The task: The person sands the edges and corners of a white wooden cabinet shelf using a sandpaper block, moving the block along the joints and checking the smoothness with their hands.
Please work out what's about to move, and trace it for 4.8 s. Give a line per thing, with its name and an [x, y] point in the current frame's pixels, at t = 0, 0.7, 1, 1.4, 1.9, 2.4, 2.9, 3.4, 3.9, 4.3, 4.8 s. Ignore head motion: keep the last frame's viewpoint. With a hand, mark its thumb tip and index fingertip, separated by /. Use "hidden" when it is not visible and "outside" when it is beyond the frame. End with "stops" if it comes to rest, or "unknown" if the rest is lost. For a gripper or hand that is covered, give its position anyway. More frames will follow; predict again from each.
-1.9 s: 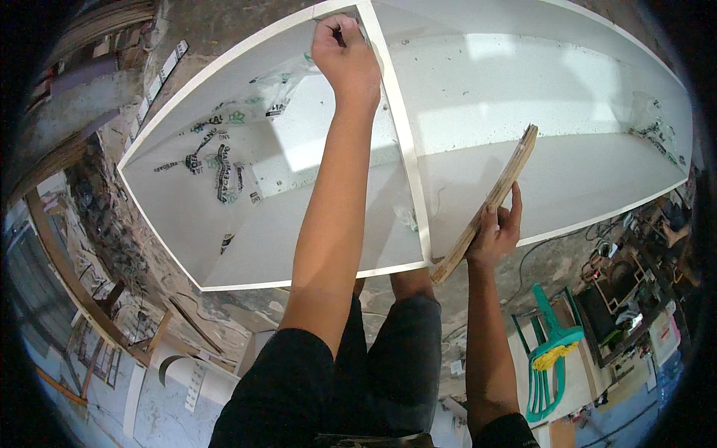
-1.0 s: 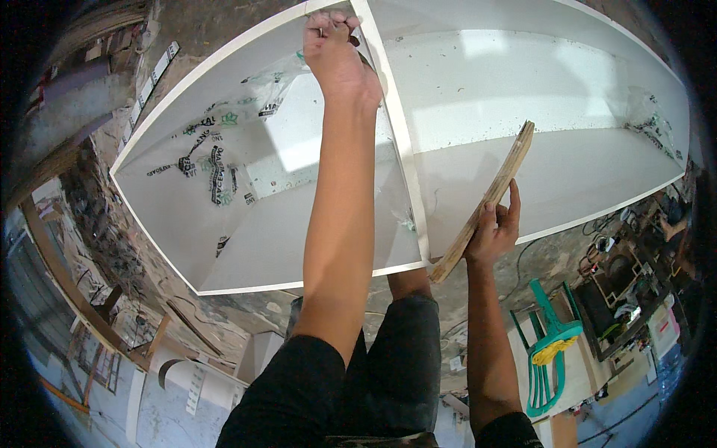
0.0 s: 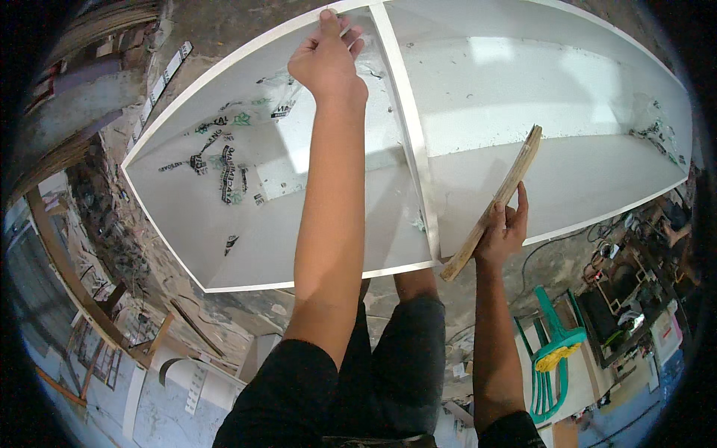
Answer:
wooden sanding block with red sandpaper: [497, 204] [489, 203] [490, 202] [489, 202] [516, 217] [503, 211] [506, 216] [507, 215] [512, 223] [508, 219] [500, 213]
left hand: [326, 15]/[339, 22] [320, 177]/[320, 181] [331, 178]/[326, 173] [412, 141]/[375, 99] [413, 271]/[427, 249] [394, 249]/[414, 233] [320, 36]/[358, 13] [375, 190]/[405, 160] [381, 142]/[407, 138] [380, 146]/[402, 145] [377, 206]/[408, 202]
right hand: [500, 202]/[522, 183] [481, 201]/[512, 182] [478, 201]/[512, 184] [473, 204]/[512, 183] [504, 248]/[529, 202] [485, 238]/[513, 201] [496, 239]/[518, 198] [488, 240]/[522, 200] [505, 245]/[533, 201] [496, 241]/[528, 199] [483, 236]/[519, 197]

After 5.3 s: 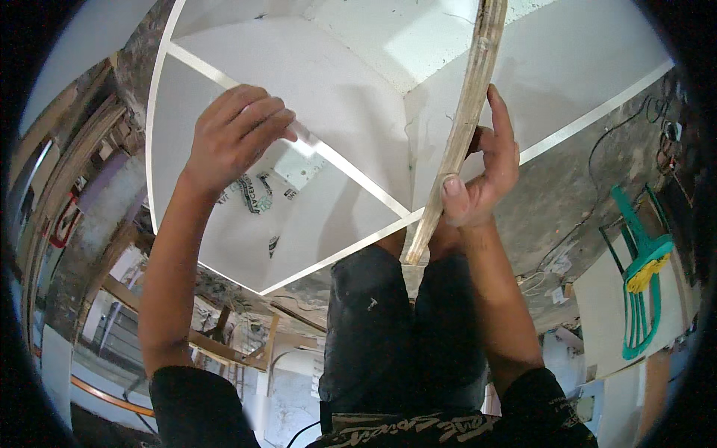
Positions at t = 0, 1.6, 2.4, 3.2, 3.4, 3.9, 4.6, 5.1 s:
wooden sanding block with red sandpaper: [465, 125] [504, 138] [494, 120] [489, 126] [483, 125] [483, 128] [299, 85] [293, 60]
left hand: [287, 137]/[287, 114] [349, 127]/[323, 99] [180, 54]/[186, 34] [178, 43]/[181, 31] [176, 40]/[180, 30] [161, 44]/[164, 31] [180, 66]/[186, 72] [202, 57]/[206, 80]
right hand: [441, 173]/[494, 93] [504, 155]/[519, 82] [469, 172]/[510, 94] [463, 172]/[512, 107] [463, 170]/[511, 104] [463, 173]/[510, 104] [339, 131]/[324, 47] [299, 101]/[309, 43]

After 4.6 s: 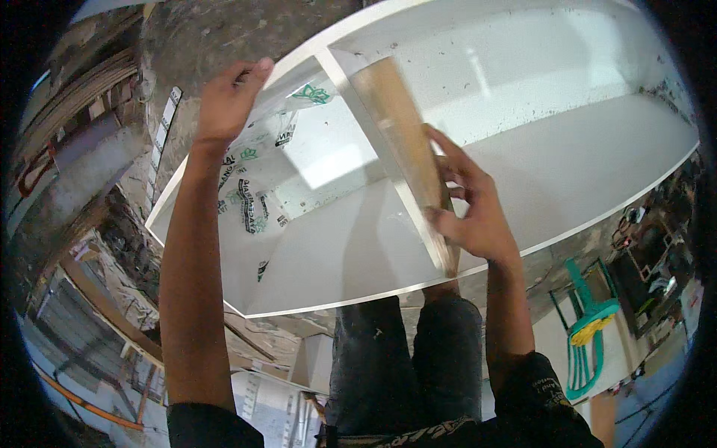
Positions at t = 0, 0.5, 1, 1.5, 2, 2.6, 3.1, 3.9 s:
wooden sanding block with red sandpaper: [412, 157] [401, 124] [408, 127] [406, 112] [427, 172] [413, 110] [414, 114] [443, 172]
left hand: [272, 61]/[260, 67] [299, 66]/[279, 87] [309, 71]/[283, 93] [310, 67]/[286, 91] [313, 66]/[286, 92] [320, 71]/[287, 90] [320, 69]/[287, 92] [318, 65]/[285, 88]
right hand: [440, 212]/[440, 133] [398, 166]/[419, 116] [404, 159]/[429, 120] [405, 149]/[430, 112] [427, 200]/[447, 160] [415, 142]/[435, 112] [415, 137]/[434, 110] [442, 194]/[456, 163]

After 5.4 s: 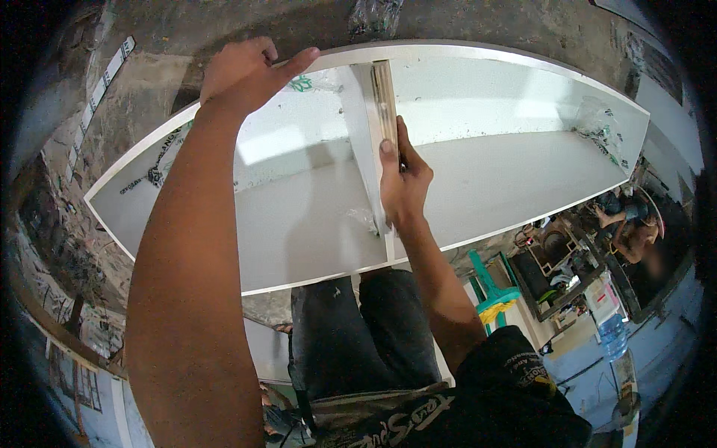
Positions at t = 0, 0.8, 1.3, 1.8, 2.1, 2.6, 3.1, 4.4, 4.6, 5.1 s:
wooden sanding block with red sandpaper: [385, 118] [466, 214] [457, 229] [451, 227] [452, 231] [448, 231] [445, 226] [453, 229] stops
scrap of clear plastic film: [363, 220] [363, 220] [363, 220] [363, 220] [363, 220] [364, 223] [351, 204] [367, 208] [365, 204] [275, 197]
left hand: [316, 57]/[270, 67] [303, 27]/[249, 42] unknown
right hand: [381, 140]/[401, 120] [478, 212]/[453, 188] [493, 250]/[465, 192] [482, 249]/[455, 191] [480, 252]/[454, 191] [480, 246]/[451, 192] [480, 244]/[441, 190] [484, 248]/[449, 190] [482, 250]/[447, 192] [487, 253]/[455, 194]

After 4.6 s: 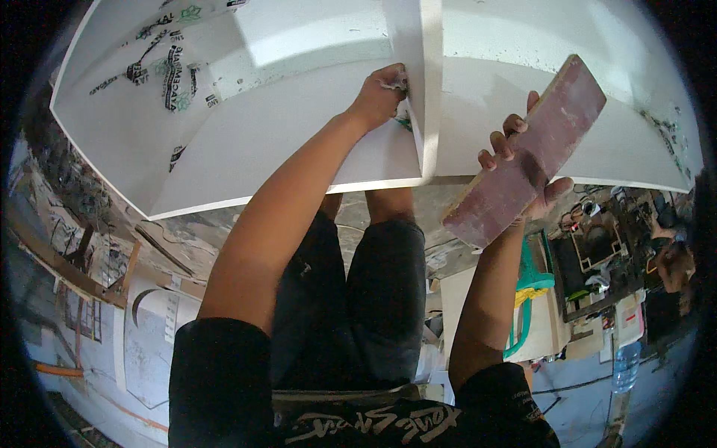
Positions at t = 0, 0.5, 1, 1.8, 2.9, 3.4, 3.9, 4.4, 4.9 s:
wooden sanding block with red sandpaper: [529, 155] [535, 159] [553, 182] [581, 196] [537, 162] stops
scrap of clear plastic film: [399, 99] [255, 62] [443, 16] outside hidden hidden hidden hidden hidden
left hand: [402, 96]/[413, 83] [274, 62]/[266, 67] [429, 128]/[441, 97] outside [406, 209]/[415, 172] [389, 183]/[420, 171] [392, 166]/[413, 166] outside [366, 5]/[405, 4]
right hand: [575, 197]/[525, 99] [578, 205]/[536, 105] [568, 244]/[561, 136] [589, 244]/[578, 152] [575, 163]/[548, 123] [573, 172]/[551, 122] [568, 176]/[549, 119] [563, 171]/[543, 115] [568, 171]/[545, 115]

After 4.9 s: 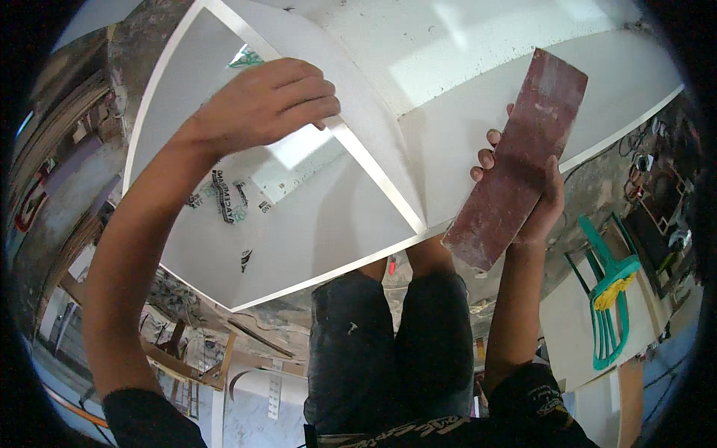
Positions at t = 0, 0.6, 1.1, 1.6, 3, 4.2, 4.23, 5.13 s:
wooden sanding block with red sandpaper: [521, 162] [529, 157] [523, 143] [286, 159] [248, 173] [234, 139] [233, 140] [221, 139]
left hand: [308, 120]/[330, 104] [281, 107]/[295, 87] [284, 127]/[304, 115] [157, 35]/outside [203, 134]/[205, 91] [187, 98]/[184, 66] [185, 99]/[183, 67] [178, 102]/[177, 70]
right hand: [557, 157]/[513, 113] [561, 170]/[507, 121] [543, 167]/[492, 128] [302, 231]/[311, 133] [342, 186]/[347, 156] [324, 149]/[337, 83] [329, 152]/[344, 86] [317, 145]/[349, 85]

